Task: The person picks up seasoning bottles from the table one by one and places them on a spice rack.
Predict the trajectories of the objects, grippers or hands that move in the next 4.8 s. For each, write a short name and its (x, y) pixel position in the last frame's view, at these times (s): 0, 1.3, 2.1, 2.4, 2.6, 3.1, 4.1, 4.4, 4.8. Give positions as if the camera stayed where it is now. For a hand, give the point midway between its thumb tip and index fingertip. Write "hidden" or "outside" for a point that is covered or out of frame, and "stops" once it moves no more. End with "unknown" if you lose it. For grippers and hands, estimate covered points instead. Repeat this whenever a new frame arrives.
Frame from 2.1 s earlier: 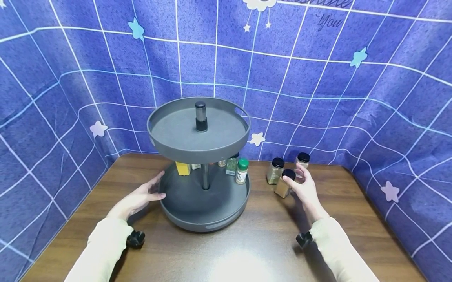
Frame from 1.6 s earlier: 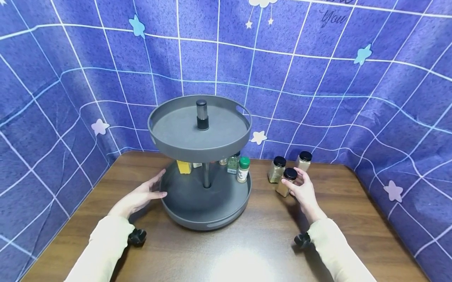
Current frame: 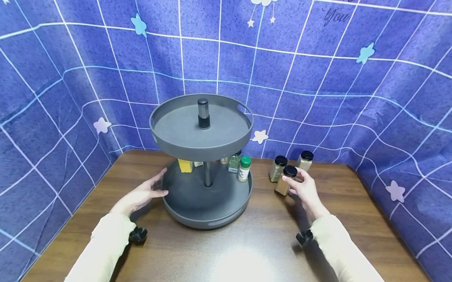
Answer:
black-lidded jar of brown spice: (286, 180) (271, 161) (254, 162) (249, 167) (247, 170) (246, 173) (244, 179) stops
right hand: (282, 174) (267, 153) (248, 155) (243, 161) (241, 163) (239, 167) (239, 174) stops

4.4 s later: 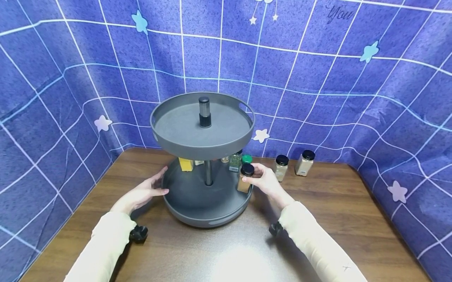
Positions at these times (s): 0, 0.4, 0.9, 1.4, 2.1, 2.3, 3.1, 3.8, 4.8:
right hand: (240, 173) (241, 173) (244, 171) (251, 162) (267, 151) (271, 152) (278, 157) (277, 162) (276, 163)

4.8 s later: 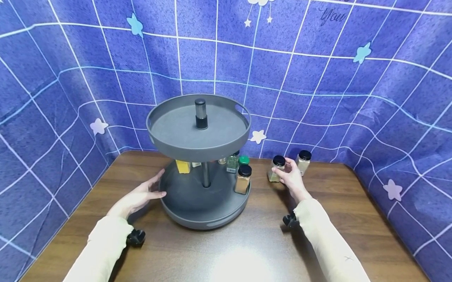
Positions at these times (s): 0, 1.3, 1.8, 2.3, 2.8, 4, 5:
black-lidded jar of greenish spice: (275, 168) (274, 167) (273, 165) (270, 164) (266, 163) (243, 176) (238, 188)
right hand: (273, 164) (272, 160) (270, 159) (266, 157) (263, 156) (240, 170) (234, 181)

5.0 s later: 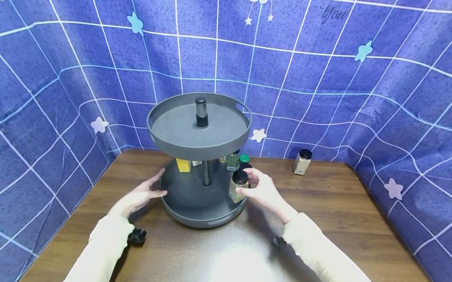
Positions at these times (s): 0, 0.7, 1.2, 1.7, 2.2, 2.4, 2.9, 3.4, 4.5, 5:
right hand: (235, 180) (235, 184) (234, 186) (234, 187) (238, 185) (243, 183) (249, 183) (247, 187) (242, 194) (242, 192)

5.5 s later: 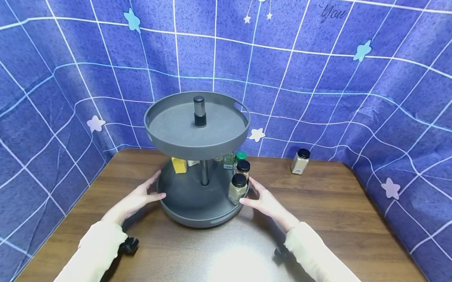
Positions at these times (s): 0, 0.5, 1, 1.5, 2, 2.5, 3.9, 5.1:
right hand: (241, 188) (242, 182) (245, 175) (244, 172) (247, 180) (246, 189) (245, 182) (245, 175)

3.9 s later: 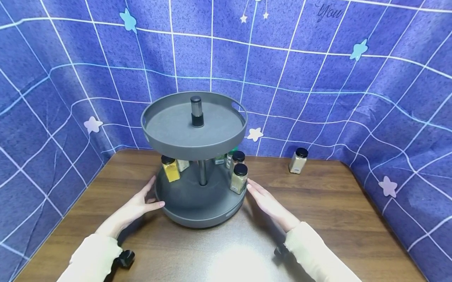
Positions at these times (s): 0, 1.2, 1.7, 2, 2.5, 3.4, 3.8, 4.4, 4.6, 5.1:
right hand: (243, 182) (243, 174) (246, 172) (260, 163) (294, 146) (300, 151) (296, 153) (295, 156) stops

